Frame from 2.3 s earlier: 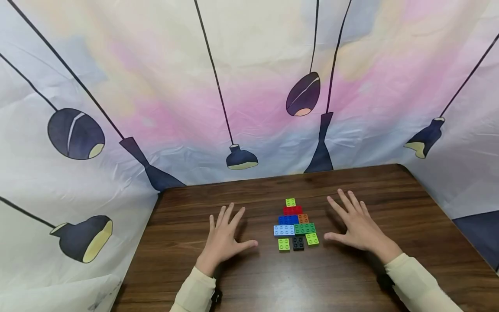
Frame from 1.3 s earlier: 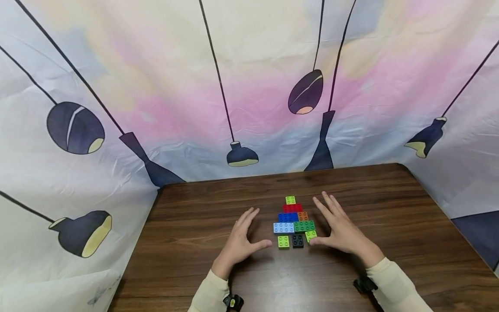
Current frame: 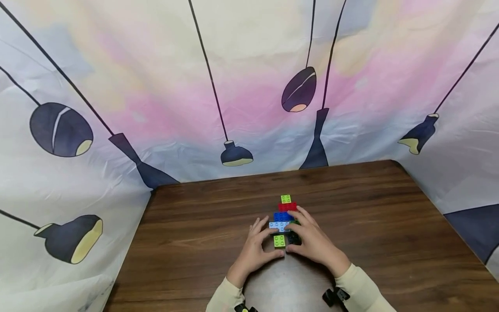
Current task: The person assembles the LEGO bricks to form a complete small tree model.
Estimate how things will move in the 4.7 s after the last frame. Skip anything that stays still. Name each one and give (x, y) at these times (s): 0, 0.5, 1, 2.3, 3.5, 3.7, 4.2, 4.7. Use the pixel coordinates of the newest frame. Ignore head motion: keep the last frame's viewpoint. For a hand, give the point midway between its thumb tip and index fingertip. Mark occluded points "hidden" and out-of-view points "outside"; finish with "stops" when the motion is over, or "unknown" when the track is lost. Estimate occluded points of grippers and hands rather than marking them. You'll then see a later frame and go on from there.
lime square brick: (279, 241) (279, 241) (278, 243) (269, 235) stops
black square brick: (293, 238) (293, 238) (294, 241) (290, 225) (291, 219) (291, 220) (282, 227) (279, 231)
left hand: (275, 242) (274, 244) (272, 246) (266, 235) (269, 237) stops
right hand: (280, 240) (284, 242) (285, 245) (280, 225) (283, 220) (282, 221) (275, 228) (271, 232)

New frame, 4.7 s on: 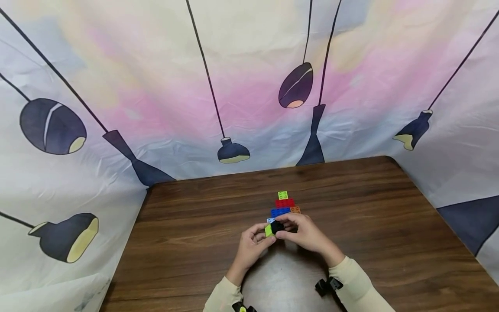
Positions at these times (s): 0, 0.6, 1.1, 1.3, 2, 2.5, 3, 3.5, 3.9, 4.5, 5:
right hand: (269, 229) (269, 229) (269, 230) (269, 231) (269, 231) (268, 232) (268, 233) (268, 235) (271, 234) (282, 225) (294, 233)

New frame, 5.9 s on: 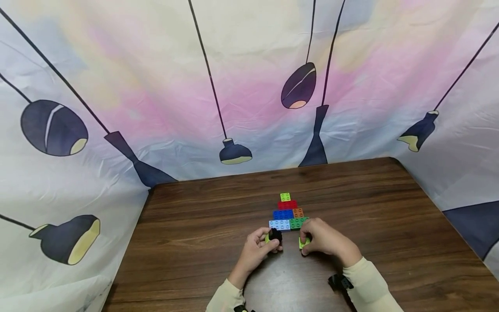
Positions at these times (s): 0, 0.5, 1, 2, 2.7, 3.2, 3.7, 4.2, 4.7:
lime square brick: (304, 243) (300, 245) (290, 230) (282, 232) stops
right hand: (298, 250) (293, 250) (282, 232) (275, 235) stops

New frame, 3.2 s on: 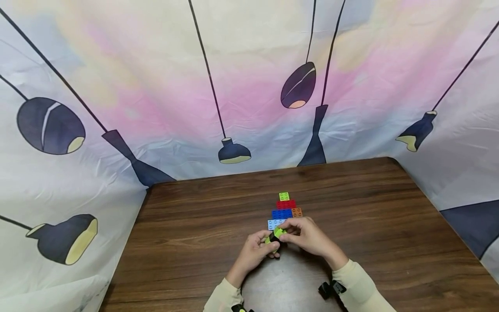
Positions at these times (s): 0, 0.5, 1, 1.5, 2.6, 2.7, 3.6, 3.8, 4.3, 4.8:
lime square brick: (267, 240) (268, 241) (267, 241) (266, 241) (270, 251) stops
right hand: (272, 236) (273, 236) (272, 237) (272, 237) (275, 226) (276, 229) (274, 225) stops

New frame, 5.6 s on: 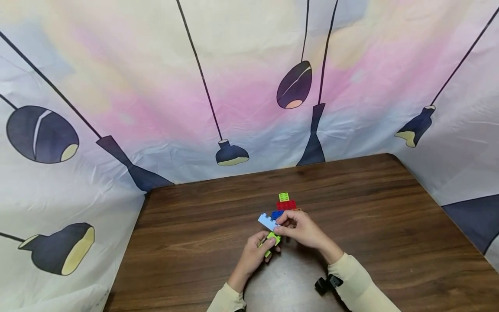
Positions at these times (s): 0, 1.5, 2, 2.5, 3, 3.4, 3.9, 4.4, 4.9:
right hand: (270, 230) (270, 231) (270, 232) (270, 233) (269, 233) (268, 230) (287, 225) stops

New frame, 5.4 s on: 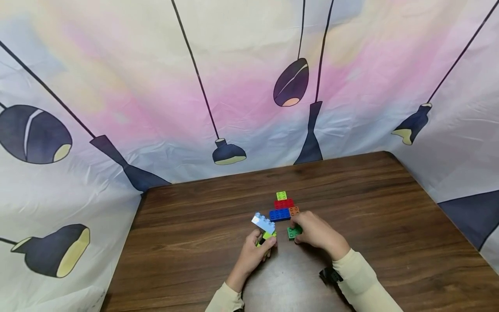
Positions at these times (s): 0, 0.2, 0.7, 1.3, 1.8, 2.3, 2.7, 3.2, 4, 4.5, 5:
dark green long brick: (296, 232) (295, 233) (284, 234) (282, 235) stops
right hand: (289, 238) (286, 237) (275, 232) (273, 234) stops

